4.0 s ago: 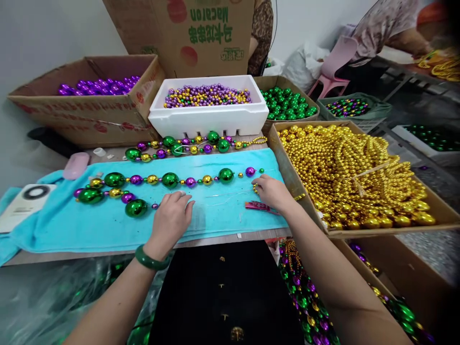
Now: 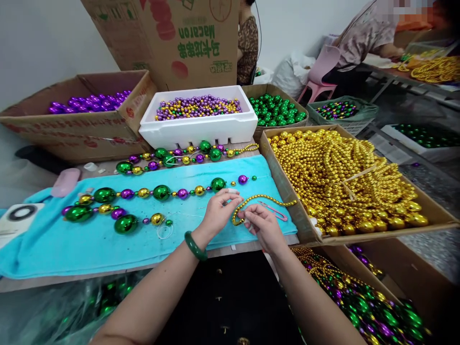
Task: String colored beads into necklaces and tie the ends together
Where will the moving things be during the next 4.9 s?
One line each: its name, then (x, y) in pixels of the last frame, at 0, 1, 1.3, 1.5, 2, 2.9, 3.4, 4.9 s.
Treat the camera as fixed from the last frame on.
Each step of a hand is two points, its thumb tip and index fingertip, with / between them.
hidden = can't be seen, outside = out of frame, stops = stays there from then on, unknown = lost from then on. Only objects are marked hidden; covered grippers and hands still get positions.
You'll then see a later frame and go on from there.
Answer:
left hand: (240, 199)/(244, 201) (237, 204)/(237, 205) (229, 205)/(230, 205) (230, 207)/(231, 207) (230, 211)/(232, 212) (229, 205)/(229, 207) (237, 207)/(238, 208) (235, 220)/(232, 221)
right hand: (247, 212)/(247, 214) (236, 214)/(239, 218) (228, 218)/(231, 222) (229, 220)/(229, 224) (232, 211)/(232, 206) (245, 207)/(241, 211) (238, 212)/(233, 216) (234, 213)/(233, 218)

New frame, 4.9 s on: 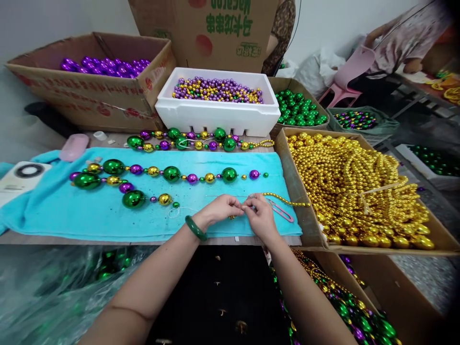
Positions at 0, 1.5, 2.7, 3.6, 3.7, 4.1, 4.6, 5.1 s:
left hand: (246, 213)/(242, 213) (245, 203)/(242, 208) (242, 200)/(242, 203) (244, 200)/(243, 204) (244, 200)/(243, 205) (243, 199)/(243, 204) (239, 200)/(239, 204) (237, 200)/(237, 203)
right hand: (245, 206)/(242, 210) (245, 200)/(244, 204) (248, 204)/(241, 202) (248, 201)/(245, 206) (248, 201)/(246, 205) (248, 202)/(243, 205) (258, 199)/(255, 199) (251, 202)/(249, 196)

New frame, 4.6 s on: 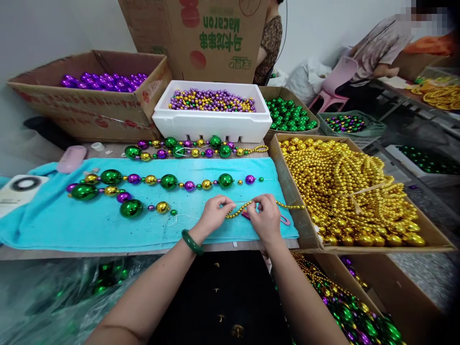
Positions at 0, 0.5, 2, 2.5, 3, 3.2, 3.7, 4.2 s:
small gold bead strand: (262, 200) (263, 199) (224, 194) (218, 205) (198, 247) stops
left hand: (235, 205)/(235, 209) (233, 205)/(234, 208) (173, 190)/(171, 191) (164, 202)/(161, 203) (137, 241)/(137, 241) (130, 247)/(131, 250) (130, 246)/(130, 249) (130, 250)/(132, 252)
right hand: (254, 203)/(250, 204) (247, 207)/(245, 201) (273, 197)/(273, 199) (274, 202)/(275, 199) unknown

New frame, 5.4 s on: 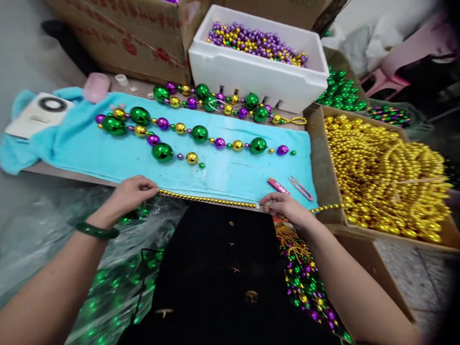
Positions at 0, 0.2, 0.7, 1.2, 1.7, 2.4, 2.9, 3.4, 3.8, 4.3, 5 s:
small gold bead strand: (226, 202) (225, 202) (227, 203) (226, 202) (222, 200) (221, 202) (222, 202) (225, 201) (224, 201) (248, 170) (238, 170)
left hand: (157, 190)/(155, 192) (158, 191)/(155, 192) (158, 191)/(156, 192) (156, 190)/(155, 191) (156, 189)/(155, 191) (152, 193)/(153, 197) (151, 194)/(152, 198) (153, 192)/(154, 195) (157, 191)/(153, 192) (255, 154)/(259, 146) (269, 154)/(263, 160)
right hand: (268, 208)/(260, 204) (268, 207)/(263, 201) (260, 207)/(260, 208) (259, 206)/(258, 208) (260, 204)/(259, 207) (257, 205)/(259, 210) (259, 206)/(261, 210) (259, 205)/(258, 208) (262, 205)/(259, 206) (282, 155)/(274, 159) (425, 128)/(416, 131)

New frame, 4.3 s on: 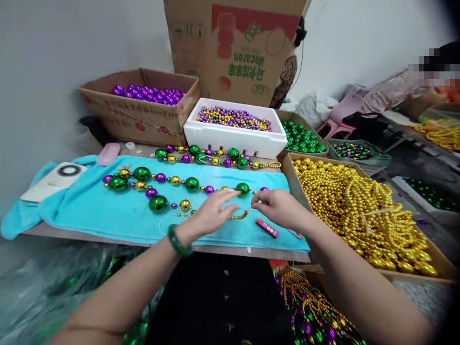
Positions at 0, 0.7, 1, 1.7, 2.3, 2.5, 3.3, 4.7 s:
small gold bead strand: (231, 218) (224, 217) (234, 215) (208, 216) (208, 215) (208, 216) stops
pink thread snips: (293, 232) (293, 232) (293, 232) (293, 230) (280, 222) (268, 219) (260, 215) (290, 227)
left hand: (235, 205)/(239, 196) (248, 202)/(246, 206) (254, 201)/(252, 205) (256, 203)/(254, 206) (254, 201)/(252, 205) (254, 203)/(252, 207) (254, 208)/(258, 214) (254, 209)/(255, 201)
right hand: (257, 203)/(253, 206) (358, 174)/(356, 174) (318, 190)/(317, 189) (269, 209)/(265, 211) (277, 221)/(279, 224) (268, 219)/(265, 219) (261, 213)/(254, 220) (252, 212)/(252, 213)

